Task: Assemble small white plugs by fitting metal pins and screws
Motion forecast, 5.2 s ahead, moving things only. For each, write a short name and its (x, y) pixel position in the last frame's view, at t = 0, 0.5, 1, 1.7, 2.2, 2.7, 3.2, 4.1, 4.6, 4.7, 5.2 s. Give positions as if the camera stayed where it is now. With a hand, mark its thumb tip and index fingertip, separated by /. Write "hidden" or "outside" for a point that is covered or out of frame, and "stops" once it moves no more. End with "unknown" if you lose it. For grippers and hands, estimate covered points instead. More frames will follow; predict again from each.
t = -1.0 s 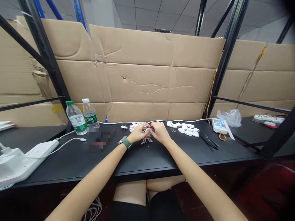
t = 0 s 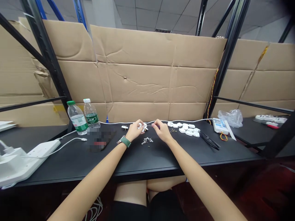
left hand: (145, 127)/(144, 126) (144, 127)/(144, 126) (142, 127)/(143, 126) (142, 128)/(144, 127) (142, 129)/(144, 126) (141, 128)/(143, 126) (141, 127)/(144, 124) (142, 127)/(145, 125) (139, 128)/(143, 126) (139, 128)/(143, 127) (141, 134)/(143, 133)
right hand: (153, 124)/(154, 127) (152, 126)/(151, 127) (152, 127)/(153, 129) (152, 128)/(152, 129) (152, 128)/(154, 133) (151, 129)/(153, 132) (151, 126)/(151, 131) (153, 129)/(150, 133) (152, 128)/(153, 131) stops

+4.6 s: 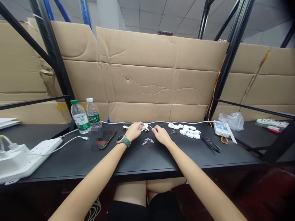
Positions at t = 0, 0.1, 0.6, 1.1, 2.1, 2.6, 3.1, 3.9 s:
small purple and red screwdriver: (152, 128) (154, 127) (154, 127) (154, 127) (153, 131) (153, 134) (153, 134) (154, 131)
left hand: (140, 128)/(144, 126) (140, 128)/(144, 127) (142, 134)/(144, 133) (139, 133)/(140, 129) (144, 134)/(147, 132) (147, 135)/(148, 131) (149, 135)/(149, 130) (147, 135)/(149, 129)
right hand: (153, 129)/(154, 132) (155, 128)/(155, 132) (155, 129)/(155, 133) (156, 129)/(156, 132) (153, 137)/(152, 137) (152, 140)/(151, 140) (153, 139)/(152, 139) (154, 134)/(153, 136)

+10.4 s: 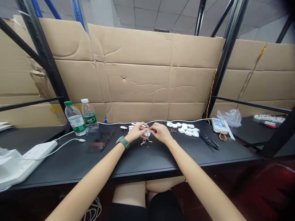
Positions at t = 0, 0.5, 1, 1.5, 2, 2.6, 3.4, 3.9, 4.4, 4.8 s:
small purple and red screwdriver: (151, 129) (152, 130) (152, 129) (153, 125) (153, 137) (151, 139) (149, 137) (152, 128) stops
left hand: (150, 129)/(148, 128) (151, 130)/(148, 129) (150, 131)/(147, 130) (149, 128)/(147, 127) (147, 129)/(147, 127) (146, 128)/(146, 126) (148, 130)/(147, 129) (150, 134)/(149, 129) stops
right hand: (152, 131)/(149, 131) (151, 131)/(152, 132) (149, 131)/(151, 131) (151, 126)/(152, 131) (148, 146)/(147, 143) (147, 149)/(146, 148) (148, 140)/(146, 142) (151, 130)/(149, 128) (149, 130)/(148, 130) (149, 131)/(148, 131)

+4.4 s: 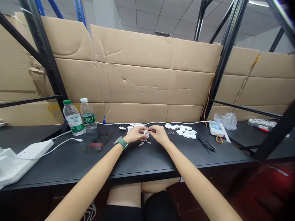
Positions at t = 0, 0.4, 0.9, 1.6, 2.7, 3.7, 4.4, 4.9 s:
small white plug body: (146, 134) (146, 134) (147, 135) (147, 134) (147, 135) (144, 133) (150, 140) (147, 140)
small purple and red screwdriver: (151, 130) (151, 130) (151, 131) (151, 131) (151, 131) (165, 128) (155, 132) (148, 131)
left hand: (149, 137)/(150, 131) (150, 137)/(150, 132) (150, 138)/(151, 133) (150, 137)/(151, 133) (150, 137)/(151, 132) (148, 128)/(147, 129) (154, 137)/(154, 137) (152, 136)/(154, 137)
right hand: (149, 131)/(147, 131) (148, 132)/(147, 132) (148, 132)/(148, 133) (149, 133)/(149, 133) (149, 132)/(149, 134) (162, 121)/(153, 116) (149, 126)/(136, 127) (139, 125)/(130, 129)

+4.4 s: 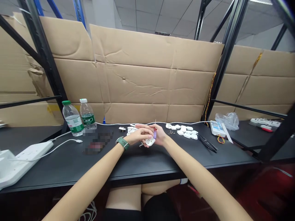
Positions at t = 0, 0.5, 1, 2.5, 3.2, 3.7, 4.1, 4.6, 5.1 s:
small white plug body: (150, 141) (147, 141) (149, 143) (145, 132) (143, 129) stops
small purple and red screwdriver: (155, 133) (148, 132) (147, 133) hidden (151, 137) (149, 138) (149, 137) (152, 137) (152, 137)
left hand: (154, 138)/(155, 138) (152, 137)/(154, 138) (153, 139)/(154, 140) (147, 129)/(145, 128) (143, 125)/(141, 126) stops
right hand: (149, 127)/(136, 127) (139, 125)/(130, 130) (141, 125)/(135, 130) (155, 132)/(155, 128) (143, 129)/(142, 127) (144, 127)/(144, 126) (141, 131)/(143, 129) stops

